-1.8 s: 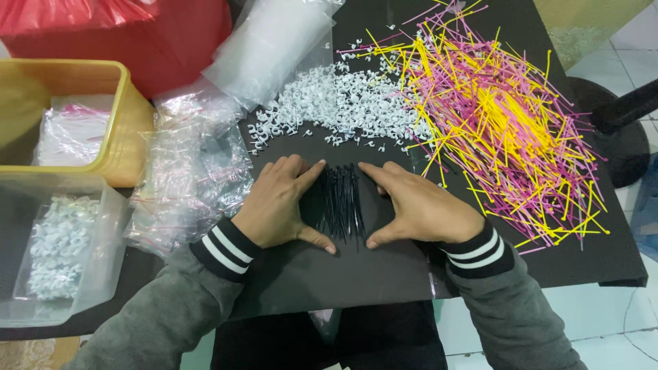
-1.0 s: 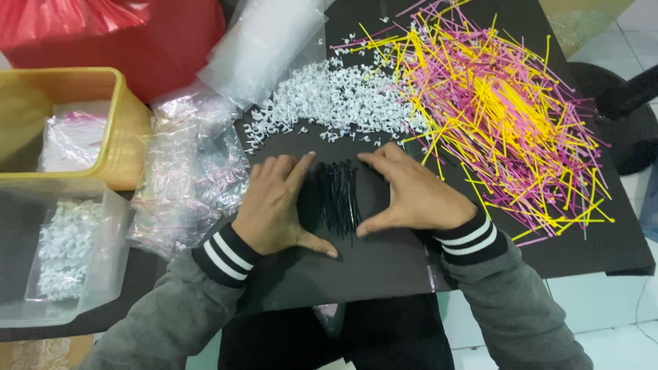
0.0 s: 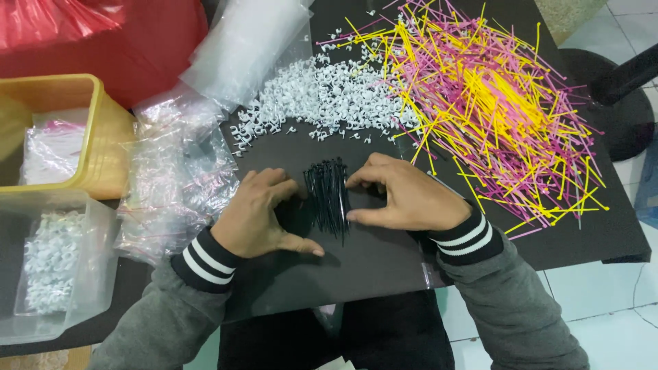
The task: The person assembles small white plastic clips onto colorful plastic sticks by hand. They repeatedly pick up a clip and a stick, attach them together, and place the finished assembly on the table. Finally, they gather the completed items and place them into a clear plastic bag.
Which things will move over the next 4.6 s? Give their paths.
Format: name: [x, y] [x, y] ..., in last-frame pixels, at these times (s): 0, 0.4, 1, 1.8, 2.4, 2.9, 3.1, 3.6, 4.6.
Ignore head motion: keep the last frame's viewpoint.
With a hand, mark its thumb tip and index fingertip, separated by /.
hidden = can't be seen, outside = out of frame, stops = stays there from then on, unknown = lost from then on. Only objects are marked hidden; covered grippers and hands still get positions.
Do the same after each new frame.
clear plastic bag: [257, 49] [257, 49] [257, 49] [267, 36] [294, 107] [279, 114] [273, 126] [257, 123] [233, 112]
left hand: [319, 257]/[301, 201] [328, 259]/[305, 156] [276, 163]/[256, 144] [268, 73]/[258, 74] [276, 124]/[271, 112] [290, 168]/[285, 168] [276, 163]/[276, 167] [278, 165]/[275, 169] [269, 168]/[266, 169]
right hand: [351, 219]/[349, 188] [350, 223]/[348, 174] [354, 176]/[351, 155] [362, 170]/[359, 153] [324, 132]/[317, 126] [313, 140]/[311, 125] [311, 137]/[307, 121] [306, 154]/[300, 133] [312, 165]/[328, 148]

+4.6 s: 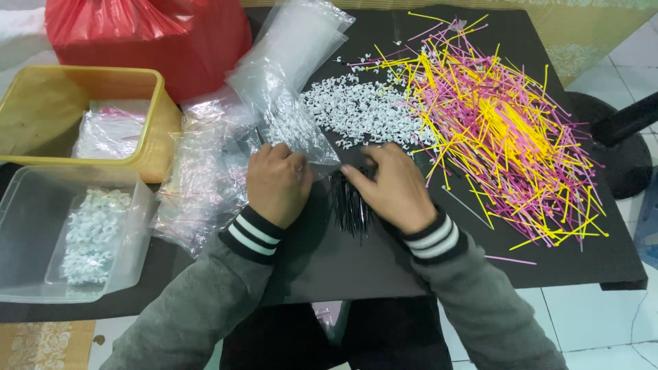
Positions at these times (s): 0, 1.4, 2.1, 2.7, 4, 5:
bundle of black cable ties: [351, 203] [367, 191] [345, 188] [339, 185] [334, 175] [332, 171]
clear plastic bag: [283, 115] [277, 123] [275, 122] [271, 117] [267, 120] [250, 117]
left hand: [302, 170]/[299, 171] [317, 163]/[314, 169] [321, 164]/[319, 164] [322, 163]/[324, 163] [319, 170]/[325, 161] [300, 136]/[307, 128]
right hand: [347, 169]/[361, 156] [374, 196]/[375, 192] [347, 189]/[352, 184] [342, 178]/[346, 172] [331, 174]/[334, 169] [325, 183]/[342, 188]

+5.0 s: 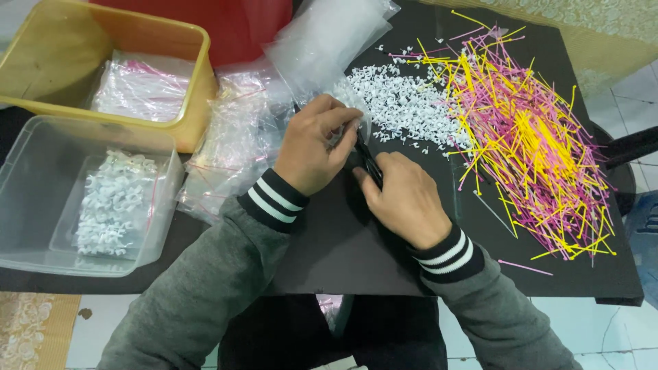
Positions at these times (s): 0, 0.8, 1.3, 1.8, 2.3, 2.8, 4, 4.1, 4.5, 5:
bundle of black cable ties: [368, 162] [371, 170] [366, 178] [391, 190] [372, 172] [378, 162] [375, 165] [369, 163] hidden hidden
clear plastic bag: [321, 95] [313, 94] [316, 95] [319, 101] [317, 101] [315, 98] [330, 109] [333, 109] [333, 115] [376, 133]
left hand: [354, 122]/[361, 114] [348, 114]/[355, 107] [350, 126]/[358, 120] [353, 140]/[357, 135] [357, 146]/[360, 140] [352, 127]/[355, 121] [359, 150]/[365, 143] [362, 151]/[366, 144] [360, 154]/[364, 147] [353, 123]/[347, 119]
right hand: [365, 174]/[379, 181] [377, 198]/[413, 188] [374, 192]/[376, 190] [412, 193]/[416, 193] [386, 180]/[392, 183] [377, 168]/[390, 156] [396, 183]/[398, 185] [383, 173]/[385, 174] [376, 146]/[381, 148] [404, 122]/[397, 114]

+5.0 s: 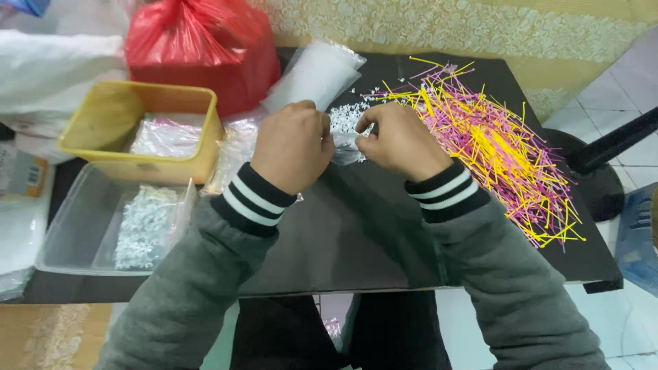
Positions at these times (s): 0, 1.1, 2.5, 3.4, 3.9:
bundle of black cable ties: hidden [339, 195] [348, 194] [349, 193] [354, 190]
clear plastic bag: [344, 147] [342, 215] [351, 209] [353, 208] [359, 209]
left hand: [324, 141]/[319, 139] [275, 212]/[272, 203] [368, 207]/[346, 161] [363, 200]/[349, 159] [347, 193]/[342, 163]
right hand: [365, 137]/[360, 132] [386, 248]/[377, 243] [377, 247]/[374, 246] [382, 247]/[377, 245] [384, 250]/[378, 244]

